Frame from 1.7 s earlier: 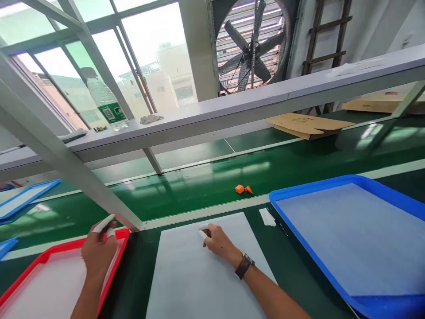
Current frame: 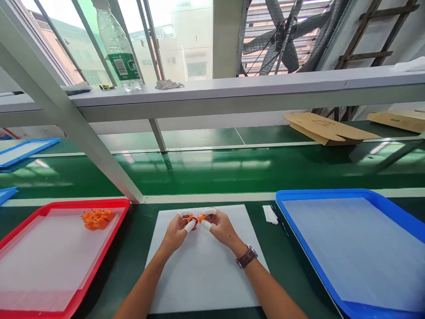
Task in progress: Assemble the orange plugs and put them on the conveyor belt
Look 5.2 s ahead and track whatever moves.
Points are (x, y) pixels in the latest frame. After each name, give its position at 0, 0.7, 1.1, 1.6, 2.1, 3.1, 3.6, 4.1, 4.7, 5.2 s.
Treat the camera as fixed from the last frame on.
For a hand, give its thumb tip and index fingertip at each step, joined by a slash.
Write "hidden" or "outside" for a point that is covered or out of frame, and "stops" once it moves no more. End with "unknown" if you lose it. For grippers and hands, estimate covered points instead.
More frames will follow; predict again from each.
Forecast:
orange plug: (196, 219) (193, 219) (197, 223) (200, 223) (196, 216) (124, 211) (92, 237) (97, 233) stops
left hand: (194, 220)/(194, 216) (194, 223)/(194, 214) (195, 229)/(197, 217) (198, 228)/(202, 219) (196, 222)/(194, 212) (129, 216)/(116, 208) (93, 242)/(87, 239) (105, 227)/(98, 224) (189, 229)/(193, 222) (193, 213)/(199, 206)
right hand: (202, 222)/(202, 216) (199, 223)/(198, 217) (201, 225)/(198, 221) (202, 227)/(202, 226) (212, 205)/(204, 215) (206, 232)/(202, 235) (206, 233)/(200, 235) (207, 235)/(200, 236) (205, 231)/(202, 232) (213, 221)/(208, 223)

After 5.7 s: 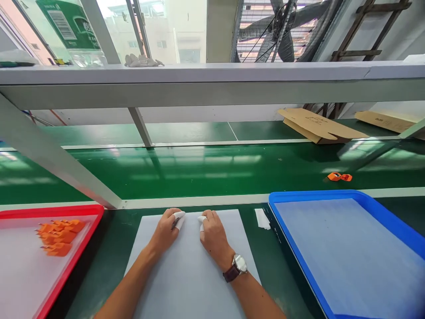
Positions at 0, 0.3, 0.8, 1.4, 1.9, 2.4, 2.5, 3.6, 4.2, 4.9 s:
orange plug: (339, 177) (339, 177) (339, 177) (339, 177) (339, 177) (339, 177) (339, 177) (339, 177) (254, 175) (177, 243)
left hand: (180, 221)/(186, 215) (178, 222)/(186, 216) (180, 221)/(185, 219) (179, 221)/(184, 220) (181, 219)/(186, 215) (181, 219)/(186, 216) (181, 219)/(186, 217) (178, 218)/(186, 210) (179, 217)/(186, 211) (182, 234)/(184, 224)
right hand: (208, 229)/(200, 227) (210, 231)/(200, 227) (210, 230)/(200, 226) (210, 231)/(201, 232) (211, 233)/(198, 228) (210, 233)/(199, 232) (210, 233)/(200, 234) (243, 187)/(242, 180) (251, 178)/(250, 173) (187, 241)/(188, 229)

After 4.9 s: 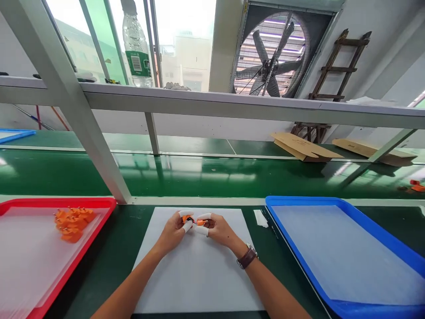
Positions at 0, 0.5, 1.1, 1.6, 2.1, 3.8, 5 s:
orange plug: (193, 221) (192, 216) (197, 218) (202, 218) (202, 219) (173, 208) (64, 227)
left hand: (192, 222)/(193, 215) (189, 223)/(191, 213) (192, 223)/(193, 220) (195, 229)/(200, 219) (195, 229)/(200, 220) (173, 216)/(163, 203) (143, 207)/(140, 197)
right hand: (197, 229)/(196, 220) (197, 227)/(198, 218) (199, 226)/(197, 221) (205, 223)/(202, 221) (204, 223)/(202, 222) (206, 237)/(202, 242) (204, 236)/(197, 239)

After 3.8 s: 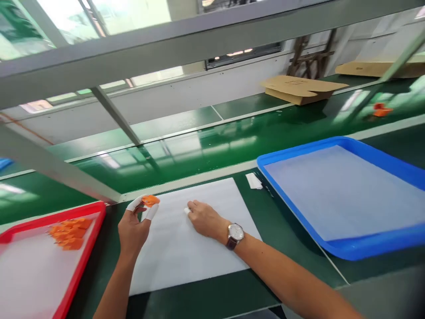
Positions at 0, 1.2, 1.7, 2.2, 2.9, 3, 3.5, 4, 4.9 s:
orange plug: (150, 200) (36, 253) stops
left hand: (154, 206)/(142, 197) (117, 208)/(113, 198) (195, 185)/(201, 183) (195, 196)/(198, 189) (198, 202)/(203, 194) (198, 202)/(203, 193) (198, 186)/(202, 187) (198, 189)/(201, 187) (196, 192)/(202, 191)
right hand: (197, 215)/(194, 221) (194, 215)/(188, 219) (194, 217)/(186, 215) (192, 198)/(194, 198) (198, 196)/(193, 195) (198, 196)/(194, 193) (195, 193)/(192, 193) (197, 185)/(193, 193) (195, 188)/(196, 195)

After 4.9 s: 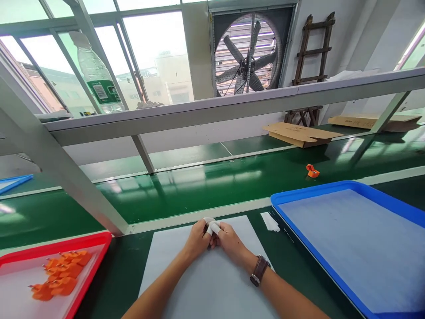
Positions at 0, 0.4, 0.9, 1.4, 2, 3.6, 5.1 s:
orange plug: (312, 171) (312, 171) (312, 171) (312, 171) (312, 171) (312, 171) (286, 173)
left hand: (211, 229)/(217, 228) (206, 231)/(215, 224) (206, 234)/(214, 222) (206, 233)/(214, 221) (206, 234)/(215, 224) (220, 245)/(216, 225) (245, 185)/(239, 185)
right hand: (211, 224)/(211, 232) (207, 224)/(206, 231) (209, 228)/(210, 235) (209, 230)/(212, 237) (208, 231)/(211, 238) (215, 235)/(210, 234) (219, 235)/(214, 232)

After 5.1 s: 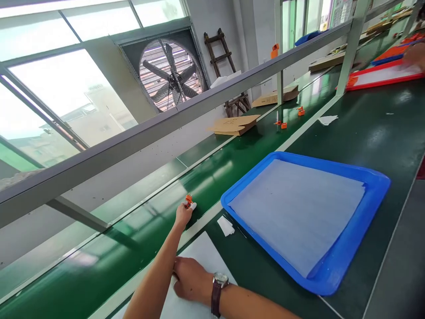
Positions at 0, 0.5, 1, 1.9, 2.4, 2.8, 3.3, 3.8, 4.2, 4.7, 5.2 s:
orange plug: (189, 201) (130, 299) outside outside outside outside outside outside stops
left hand: (197, 203)/(192, 205) (156, 293)/(158, 274) (151, 316)/(153, 299) outside/(156, 301) outside/(160, 304) (158, 318)/(155, 299) outside/(154, 305) outside/(157, 313) outside/(157, 304) outside/(158, 306) outside/(156, 309)
right hand: (179, 283)/(172, 282) (173, 256)/(167, 267) (161, 312)/(152, 309) (162, 308)/(159, 304) (165, 309)/(160, 308) (160, 291)/(161, 303) (161, 308)/(157, 306) (162, 311)/(159, 310) (162, 311)/(161, 308) (162, 309)/(163, 305) (163, 310)/(162, 308)

